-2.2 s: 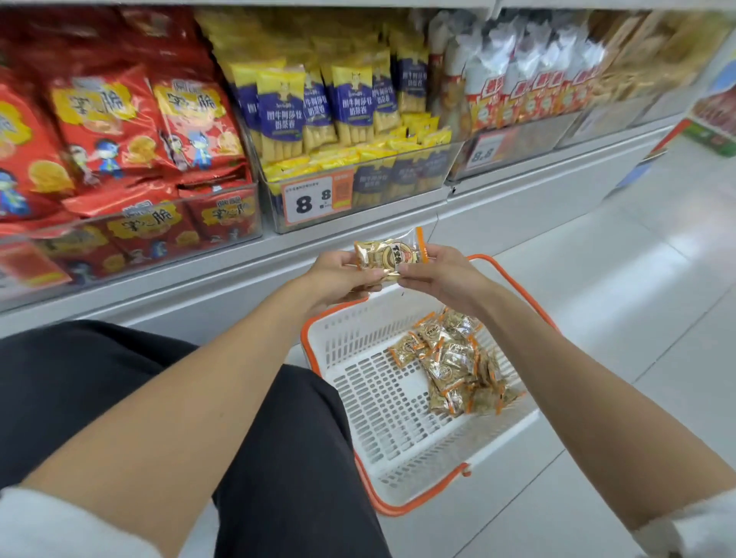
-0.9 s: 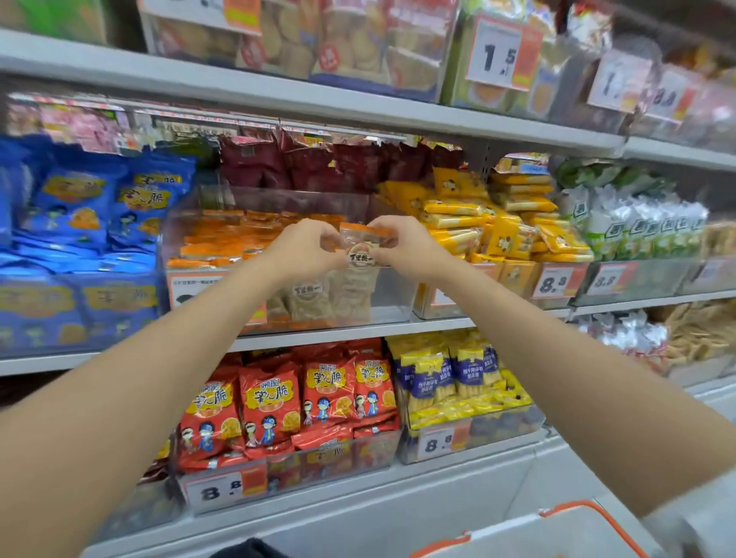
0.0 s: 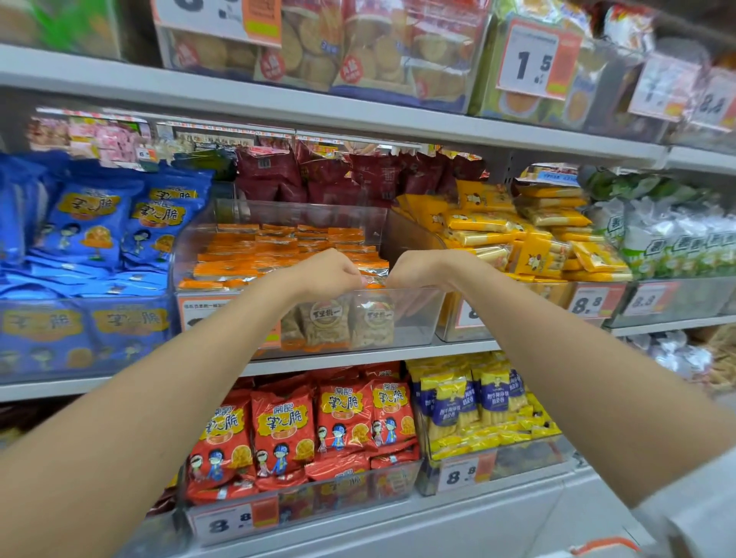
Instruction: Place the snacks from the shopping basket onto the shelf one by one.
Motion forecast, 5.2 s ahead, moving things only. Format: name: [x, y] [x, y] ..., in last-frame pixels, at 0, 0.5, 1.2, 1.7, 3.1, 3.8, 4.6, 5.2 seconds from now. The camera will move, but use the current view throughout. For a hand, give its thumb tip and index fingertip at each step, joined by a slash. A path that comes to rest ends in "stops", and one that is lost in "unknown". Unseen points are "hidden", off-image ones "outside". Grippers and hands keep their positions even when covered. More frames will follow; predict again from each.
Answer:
gold snack packet with orange edges: outside outside outside outside outside outside [594, 484] [450, 239]
left hand: [367, 278]/[351, 296] [352, 264]/[349, 281] [381, 271]/[383, 270] [500, 509]/[507, 512] outside outside [583, 503]/[566, 481] [438, 261]/[441, 242]
right hand: [388, 291]/[389, 305] [382, 239]/[390, 266] [443, 263]/[428, 268] [525, 521]/[523, 516] outside outside [618, 490]/[604, 486] [467, 227]/[465, 227]

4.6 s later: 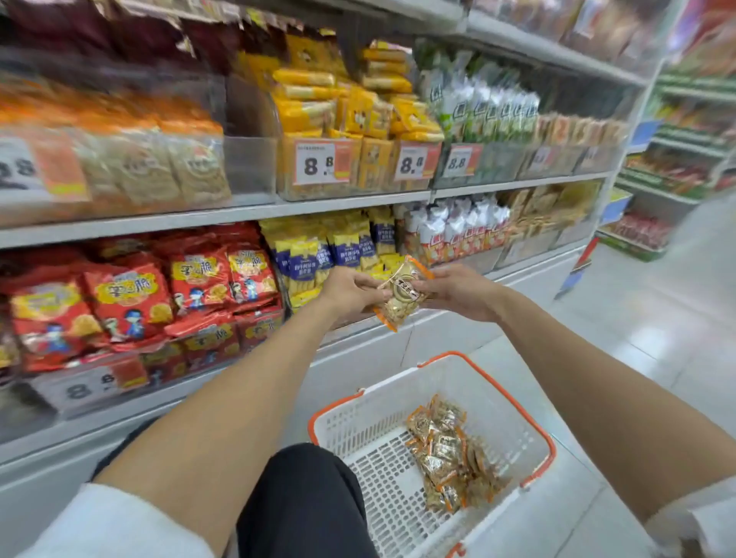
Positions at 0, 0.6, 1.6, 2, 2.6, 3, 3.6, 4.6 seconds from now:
gold snack packet with orange edges: [403, 292] [253, 67] [211, 101] [212, 113] [215, 121] [215, 121] [195, 103] hidden
left hand: [390, 301]/[382, 292] [255, 108]/[254, 87] [206, 109]/[204, 101] [208, 109]/[201, 115] [201, 112]/[200, 111] [202, 107]/[201, 109] [178, 97]/[176, 94] [393, 350]/[397, 349]
right hand: [412, 287]/[406, 289] [271, 65]/[272, 67] [228, 94]/[222, 81] [225, 107]/[215, 96] [224, 120]/[212, 83] [224, 117]/[213, 88] [208, 83]/[211, 87] [413, 368]/[411, 366]

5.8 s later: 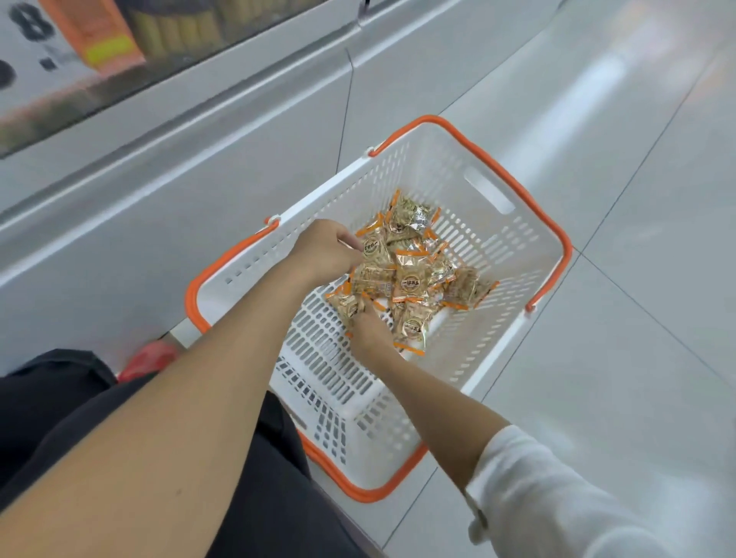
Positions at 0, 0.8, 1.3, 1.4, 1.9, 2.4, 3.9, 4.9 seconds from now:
gold snack packet with orange edges: [347, 305] [334, 176] hidden hidden hidden hidden hidden hidden
left hand: [356, 259]/[364, 256] [312, 159]/[303, 155] unknown
right hand: [364, 338]/[361, 338] [360, 188]/[358, 177] unknown

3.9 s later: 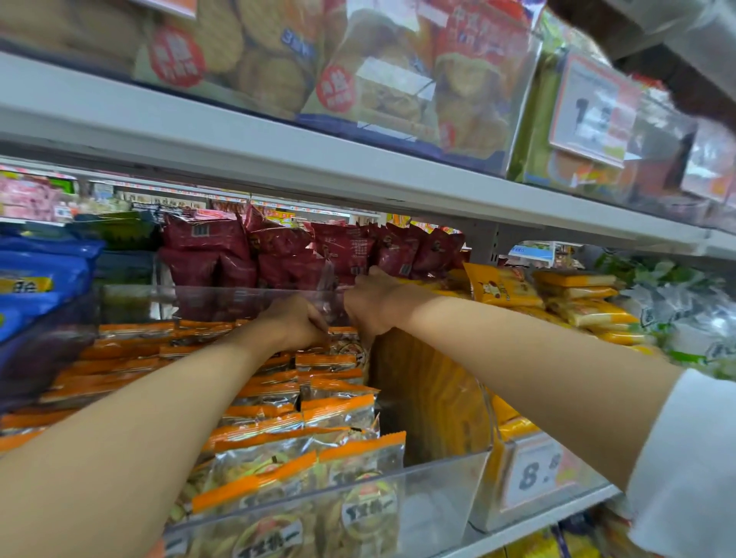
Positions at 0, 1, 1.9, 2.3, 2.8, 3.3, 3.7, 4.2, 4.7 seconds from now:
left hand: [327, 340]/[331, 337] [333, 331]/[331, 333] [341, 304]/[336, 313] [537, 433]/[524, 452] outside outside outside outside outside
right hand: [358, 342]/[348, 311] [351, 360]/[345, 325] [373, 298]/[378, 296] [565, 444]/[558, 429] outside outside outside outside outside

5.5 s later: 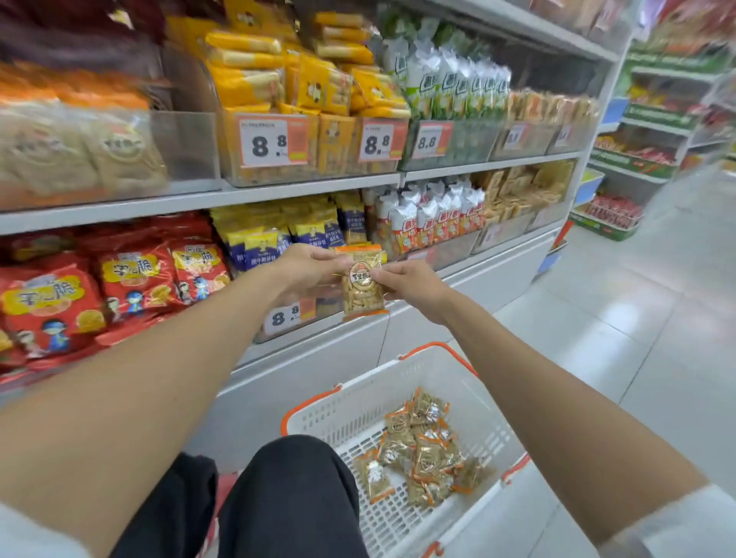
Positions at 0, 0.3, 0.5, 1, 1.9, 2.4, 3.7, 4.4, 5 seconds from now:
gold snack packet with orange edges: [362, 281] [301, 183] [220, 81] [122, 18] [142, 87] [141, 90] [146, 91] [149, 83] hidden
left hand: [355, 266]/[355, 268] [292, 164]/[287, 163] [199, 60]/[198, 58] [103, 7]/outside [136, 90]/[134, 88] [137, 89]/[140, 89] [129, 87]/[134, 87] [126, 81]/[133, 84] [98, 94]/[98, 95]
right hand: [373, 275]/[374, 293] [318, 155]/[327, 153] [236, 46]/[243, 34] [150, 10]/[147, 3] [165, 94]/[154, 76] [163, 103]/[152, 78] [160, 81]/[149, 65] [138, 32]/[139, 47] [102, 23]/[83, 96]

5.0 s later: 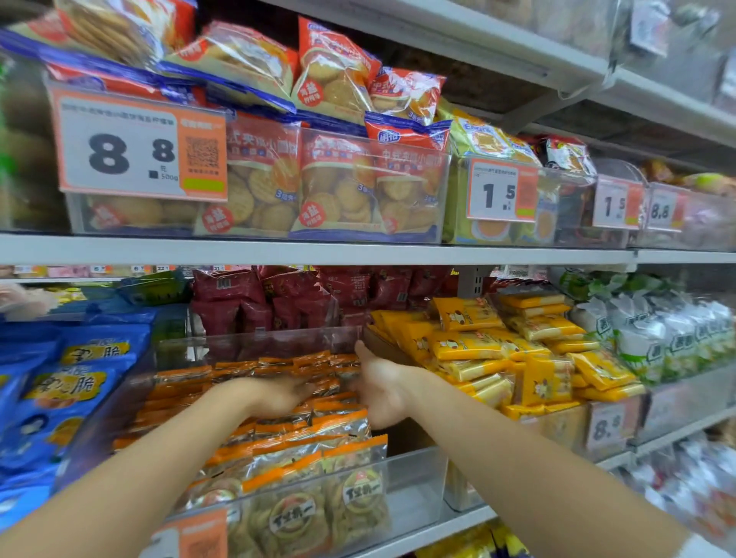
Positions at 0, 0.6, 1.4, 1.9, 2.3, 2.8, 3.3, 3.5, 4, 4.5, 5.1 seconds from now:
gold snack packet with orange edges: hidden hidden hidden outside outside outside outside outside outside outside [465, 410]
left hand: [318, 388]/[311, 377] [321, 375]/[312, 368] [395, 461]/[398, 465] outside outside outside outside outside outside outside [480, 438]/[468, 416]
right hand: [340, 338]/[312, 402] [348, 366]/[366, 396] [460, 457]/[459, 438] outside outside outside outside outside outside outside [500, 434]/[508, 426]

